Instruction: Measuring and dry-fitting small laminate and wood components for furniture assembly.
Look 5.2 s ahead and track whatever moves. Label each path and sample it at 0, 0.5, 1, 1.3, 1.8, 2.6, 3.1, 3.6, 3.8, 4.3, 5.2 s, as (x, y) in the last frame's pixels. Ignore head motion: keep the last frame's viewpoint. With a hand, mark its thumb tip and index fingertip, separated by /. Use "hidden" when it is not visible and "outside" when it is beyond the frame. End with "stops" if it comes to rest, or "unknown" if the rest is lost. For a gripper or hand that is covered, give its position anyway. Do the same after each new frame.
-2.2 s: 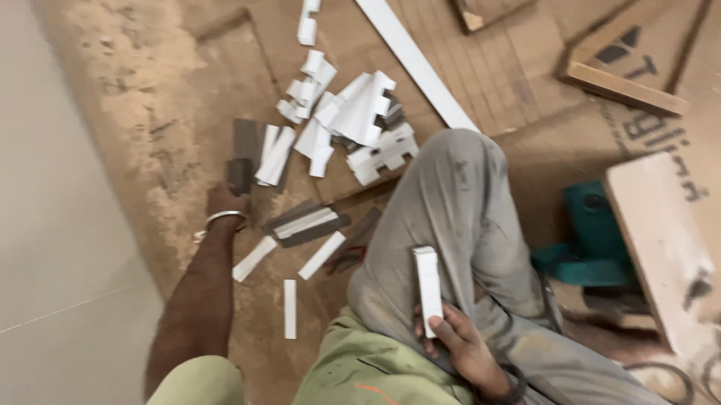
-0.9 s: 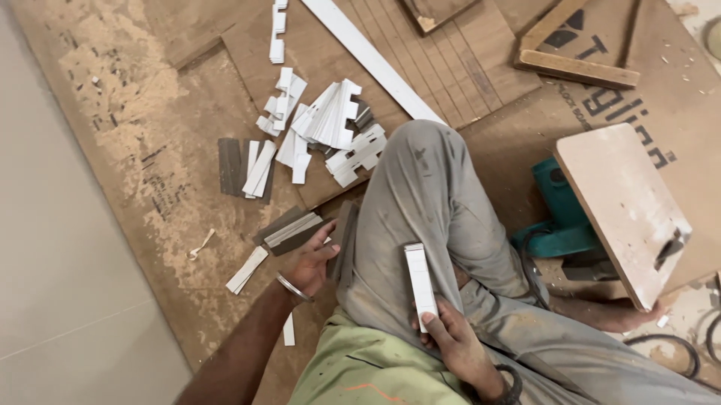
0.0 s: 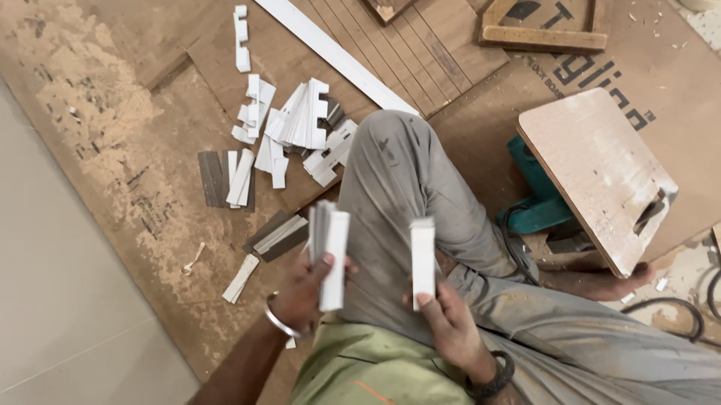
stack of pencil-marked white laminate strips: (422, 264) (446, 238) (467, 268) (445, 281) (504, 288) (460, 307) (450, 306) (468, 307) (490, 318) (543, 356) (507, 326)
bunch of dark brown laminate strips: (328, 255) (449, 358) (471, 370) (462, 378) (410, 298) (435, 274) (438, 268) (441, 279) (450, 282) (475, 298) (451, 295)
left hand: (334, 256)/(345, 254) (444, 371)/(467, 360) (487, 392)/(483, 368) (479, 393)/(481, 368) (426, 257)/(418, 284) (431, 262)/(437, 256) (437, 272)/(435, 263) (441, 277)/(440, 268) (455, 288)/(451, 271) (471, 310)/(473, 285) (449, 273)/(463, 268)
right hand: (422, 294)/(413, 287) (451, 274)/(434, 263) (479, 308)/(466, 311) (465, 321)/(455, 320) (501, 325)/(483, 307) (462, 341)/(456, 329) (456, 335)/(457, 317) (469, 333)/(456, 304) (494, 343)/(464, 312) (531, 386)/(504, 370) (504, 355)/(478, 337)

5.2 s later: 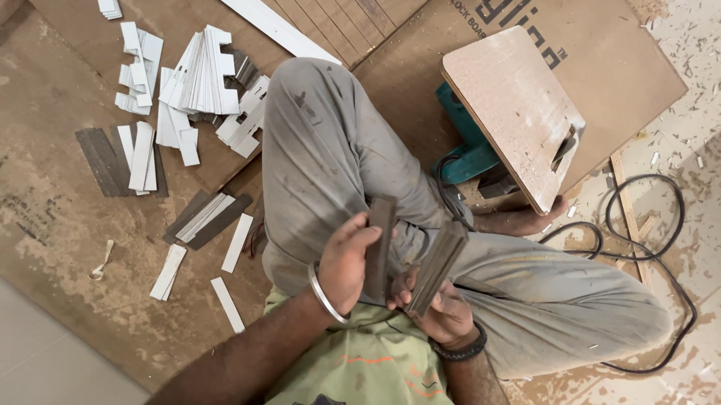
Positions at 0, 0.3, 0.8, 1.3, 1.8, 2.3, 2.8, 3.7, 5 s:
stack of pencil-marked white laminate strips: (436, 269) (411, 270) (405, 271) (410, 267) (402, 280) (400, 279) (397, 277) (416, 294) (396, 306)
bunch of dark brown laminate strips: (380, 250) (372, 258) (387, 250) hidden hidden hidden hidden hidden (189, 242)
left hand: (375, 229)/(388, 220) (367, 219)/(387, 230) (409, 271)/(403, 238) (424, 290)/(418, 255) (413, 298)/(405, 280) (411, 320)/(412, 292) (422, 302)/(408, 285) (428, 317)/(416, 293) (204, 222)/(183, 220)
right hand: (436, 297)/(411, 285) (418, 294)/(392, 285) (397, 299)/(383, 282) (389, 306)/(384, 288) (410, 307)/(405, 292) (355, 294)/(348, 262) (410, 267)/(419, 234) (416, 317)/(419, 274) (409, 290)/(412, 270)

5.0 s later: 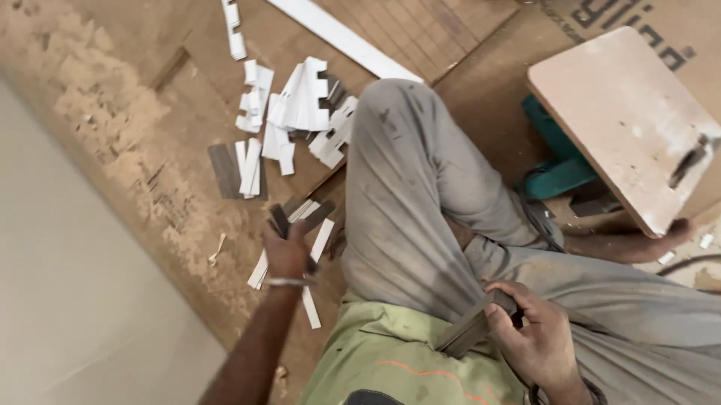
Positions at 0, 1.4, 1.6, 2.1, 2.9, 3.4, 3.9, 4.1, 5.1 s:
stack of pencil-marked white laminate strips: (475, 324) (510, 339) (516, 330) (506, 311) (519, 316) (564, 331) (568, 340) (563, 335) (551, 372)
bunch of dark brown laminate strips: (290, 237) (320, 277) stops
left hand: (302, 222)/(286, 218) (491, 336)/(480, 274) (521, 359)/(511, 309) (524, 310)/(520, 306) (530, 234)/(527, 259) (542, 227)/(547, 255) (552, 237)/(550, 265) (552, 233)/(552, 264) (598, 322)/(584, 344)
right hand: (491, 309)/(496, 289) (522, 325)/(524, 301) (528, 328)/(528, 306) (539, 337)/(528, 325) (535, 340)/(501, 320) outside/(590, 357) outside/(578, 353) (631, 394)/(574, 340) (551, 383)/(497, 388)

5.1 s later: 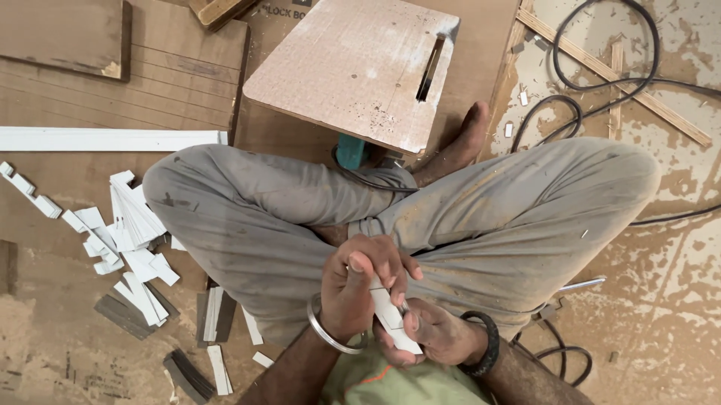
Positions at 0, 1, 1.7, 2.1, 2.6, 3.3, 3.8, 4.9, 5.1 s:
stack of pencil-marked white laminate strips: (388, 312) (409, 276) (466, 234) outside outside outside outside outside outside
left hand: (353, 262)/(381, 277) (410, 294)/(425, 271) (448, 258)/(440, 230) outside outside outside outside outside outside
right hand: (411, 314)/(388, 344) (432, 311)/(395, 307) (472, 241)/(475, 216) outside outside outside outside outside outside

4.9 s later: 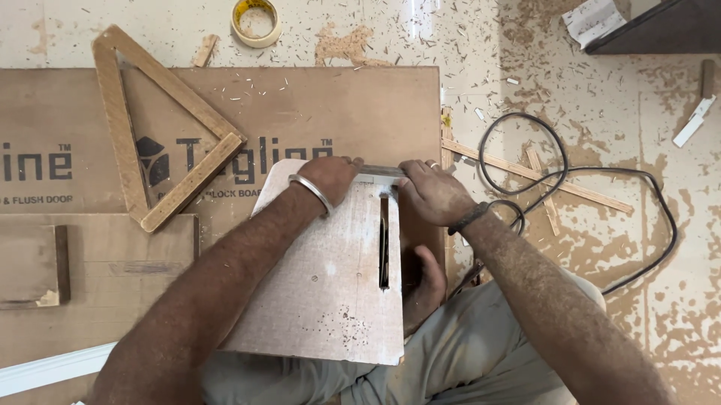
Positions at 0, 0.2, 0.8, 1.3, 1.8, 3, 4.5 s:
stack of pencil-marked white laminate strips: (380, 174) (382, 174) (382, 176) (382, 180) (383, 187) (377, 193) (379, 199)
left hand: (343, 176)/(357, 157) (343, 177)/(356, 159) (343, 180)/(355, 163) (345, 178)/(356, 161) (358, 187)/(354, 175) (356, 197)/(348, 194) (356, 201)/(350, 196)
right hand: (403, 180)/(407, 168) (408, 179)/(408, 166) (412, 182)/(410, 170) (410, 186)/(410, 172) (411, 194)/(410, 179) (408, 197)/(409, 190) (409, 204)/(410, 196)

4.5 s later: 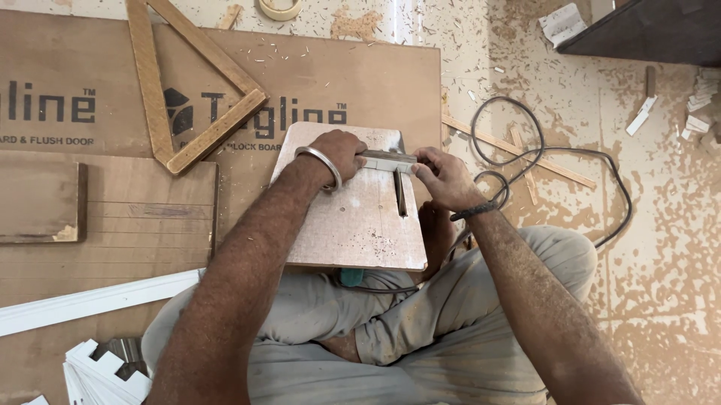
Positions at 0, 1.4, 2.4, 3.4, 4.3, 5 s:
stack of pencil-marked white laminate strips: (388, 162) (388, 169) (383, 160) (377, 134) stops
left hand: (366, 162)/(359, 160) (365, 169)/(360, 167) (361, 160)/(356, 158) (356, 135)/(353, 131) stops
right hand: (416, 166)/(415, 161) (417, 176)/(415, 168) (412, 167)/(412, 159) (406, 135)/(403, 133) (403, 135)/(399, 137) (402, 137)/(397, 140)

